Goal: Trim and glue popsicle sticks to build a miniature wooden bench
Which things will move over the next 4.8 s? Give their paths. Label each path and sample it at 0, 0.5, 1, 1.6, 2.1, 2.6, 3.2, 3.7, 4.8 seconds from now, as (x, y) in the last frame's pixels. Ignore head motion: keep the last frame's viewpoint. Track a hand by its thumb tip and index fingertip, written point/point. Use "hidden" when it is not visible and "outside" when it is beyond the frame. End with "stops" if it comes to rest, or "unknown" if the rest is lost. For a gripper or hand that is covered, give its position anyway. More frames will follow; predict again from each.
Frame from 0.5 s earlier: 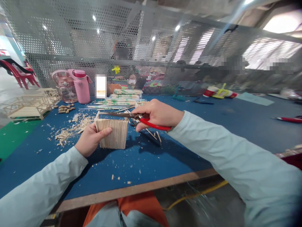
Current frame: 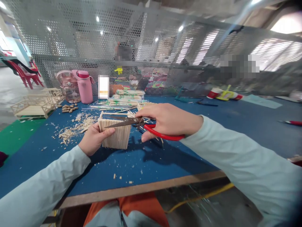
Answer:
miniature wooden stick bench: (116, 133) (115, 132) (110, 127) (114, 131) (111, 130) (114, 118) (126, 116) (123, 118) (118, 135)
scissors with red and yellow handles: (142, 123) (141, 112) (132, 120) (139, 118) (145, 116) (148, 113) (152, 113) (147, 114) (133, 125)
left hand: (115, 129)/(116, 125) (114, 127)/(114, 123) (107, 116)/(107, 113) (101, 122)/(97, 129) (104, 111)/(103, 116) (106, 114)/(104, 117) (119, 118)/(113, 118) (110, 111)/(110, 119) (123, 126)/(116, 122)
right hand: (140, 138)/(135, 121) (136, 122)/(137, 114) (124, 128)/(127, 120) (130, 117)/(133, 116) (136, 115)/(138, 114) (139, 111)/(140, 111) (142, 109)/(145, 111) (138, 112)/(142, 111) (127, 121)/(124, 124)

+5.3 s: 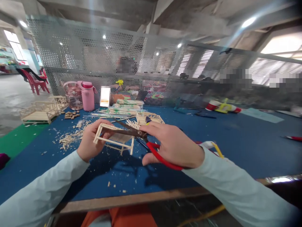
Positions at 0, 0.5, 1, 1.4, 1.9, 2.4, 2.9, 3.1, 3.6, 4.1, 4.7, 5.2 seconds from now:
miniature wooden stick bench: (115, 138) (114, 139) (116, 144) (118, 146) (119, 150) (115, 141) (117, 126) (129, 125) (126, 147) (119, 133) (110, 133) (112, 136)
scissors with red and yellow handles: (144, 137) (150, 139) (148, 143) (140, 141) (139, 142) (139, 122) (140, 118) (141, 111) (127, 129) (149, 126) (150, 134) (151, 139)
left hand: (114, 133)/(111, 129) (113, 134)/(111, 131) (114, 139)/(112, 136) (112, 141)/(112, 140) (111, 144)/(112, 143) (110, 136)/(110, 134) (112, 140)/(123, 130) (113, 141)/(119, 121) (123, 139)/(122, 139) (111, 126)/(112, 128) (113, 134)/(113, 131) (115, 142)/(118, 140)
right hand: (142, 164)/(137, 130) (150, 166)/(147, 133) (147, 161)/(146, 140) (138, 165)/(140, 137) (138, 169)/(137, 137) (132, 129)/(133, 125) (127, 118)/(131, 113) (134, 121)/(135, 111) (120, 136)/(120, 126) (136, 129)/(141, 121) (143, 135)/(142, 127) (156, 138)/(146, 131)

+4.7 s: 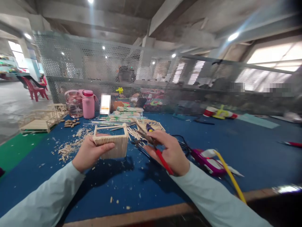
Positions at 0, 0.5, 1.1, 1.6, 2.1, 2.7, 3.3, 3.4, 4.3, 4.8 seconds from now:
miniature wooden stick bench: (112, 143) (114, 147) (116, 149) (117, 151) (117, 151) (118, 152) (119, 154) (118, 154) (120, 154) (116, 151)
scissors with red and yellow handles: (153, 144) (153, 149) (149, 151) (148, 153) (150, 154) (149, 154) (151, 155) (151, 155) (146, 153) (149, 150)
left hand: (115, 145)/(115, 141) (117, 153)/(120, 151) (122, 157)/(124, 155) (123, 161)/(124, 160) (123, 161)/(126, 160) (124, 162)/(126, 161) (123, 163)/(128, 162) (123, 163)/(128, 163) (124, 163)/(129, 163) (122, 159)/(127, 155)
right hand: (146, 146)/(144, 137) (158, 149)/(148, 141) (156, 150)/(146, 145) (155, 154)/(144, 149) (157, 152)/(145, 148) (155, 152)/(146, 149) (158, 151)/(148, 150) (159, 150)/(148, 150) (153, 150)/(141, 147) (160, 148)/(146, 145)

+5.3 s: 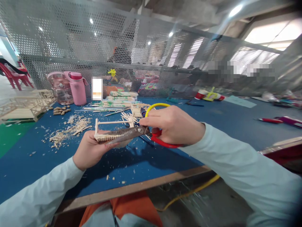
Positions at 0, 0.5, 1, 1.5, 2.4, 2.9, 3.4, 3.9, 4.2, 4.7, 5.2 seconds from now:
miniature wooden stick bench: (112, 133) (112, 133) (113, 133) (116, 135) (110, 134) (120, 126) (122, 126) (122, 124) (112, 124) (107, 125) (109, 123)
scissors with red and yellow handles: (144, 131) (142, 130) (139, 129) (137, 131) (135, 113) (158, 111) (147, 115) (148, 116) (149, 114) (148, 117) (136, 118)
left hand: (119, 143)/(123, 140) (119, 142)/(122, 139) (121, 142)/(124, 140) (123, 144)/(125, 141) (101, 122)/(109, 119) (104, 115)/(111, 123) (95, 116)/(94, 120) (113, 121)/(109, 121) (106, 121)/(104, 123) (93, 115)/(90, 127) (94, 117)/(94, 116)
right hand: (153, 127)/(141, 128) (151, 126)/(140, 126) (151, 125)/(139, 125) (148, 128)/(137, 127) (121, 119)/(123, 117) (129, 118)/(132, 109) (128, 112)/(133, 114) (129, 118)/(130, 114) (126, 116)/(130, 112) (130, 115)/(134, 114) (119, 120)/(122, 115)

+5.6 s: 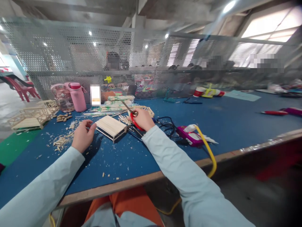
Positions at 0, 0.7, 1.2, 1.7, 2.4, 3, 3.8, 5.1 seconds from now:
miniature wooden stick bench: (111, 127) (109, 125) (122, 117) (114, 119) (118, 117) (113, 120) (116, 117) (121, 115)
scissors with red and yellow handles: (133, 116) (140, 126) stops
left hand: (96, 124)/(94, 122) (101, 124)/(98, 118) (98, 119)/(97, 123) (109, 126)/(112, 127) (99, 122)/(102, 125) (104, 130)/(106, 124) (102, 122)/(103, 129) (80, 119)/(76, 111)
right hand: (129, 119)/(130, 116) (118, 117)/(118, 126) (123, 117)/(118, 115) (116, 119)/(112, 119) (120, 116)/(118, 118) (113, 122)/(111, 122) (118, 117)/(114, 117) (123, 112)/(118, 114)

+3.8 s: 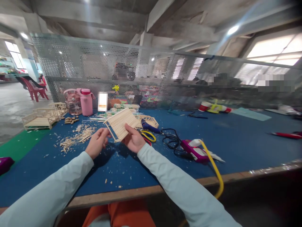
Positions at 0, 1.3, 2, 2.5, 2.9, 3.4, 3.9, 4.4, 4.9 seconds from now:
miniature wooden stick bench: (122, 124) (126, 122) (113, 134) (114, 132) (110, 139) (112, 144) (106, 144) (107, 143) (112, 139)
left hand: (109, 128)/(108, 135) (87, 123)/(85, 115) (110, 131)/(110, 131) (111, 133)/(111, 131) (108, 130)/(112, 130) (111, 134)/(114, 132) (107, 134)/(111, 133) (91, 116)/(93, 122) (101, 134)/(100, 136)
right hand: (124, 124)/(120, 124) (129, 120)/(124, 121) (113, 140)/(109, 138) (128, 124)/(127, 120) (129, 127)/(131, 121) (127, 129)/(121, 125) (124, 130)/(117, 125) (120, 143)/(120, 137) (121, 134)/(125, 135)

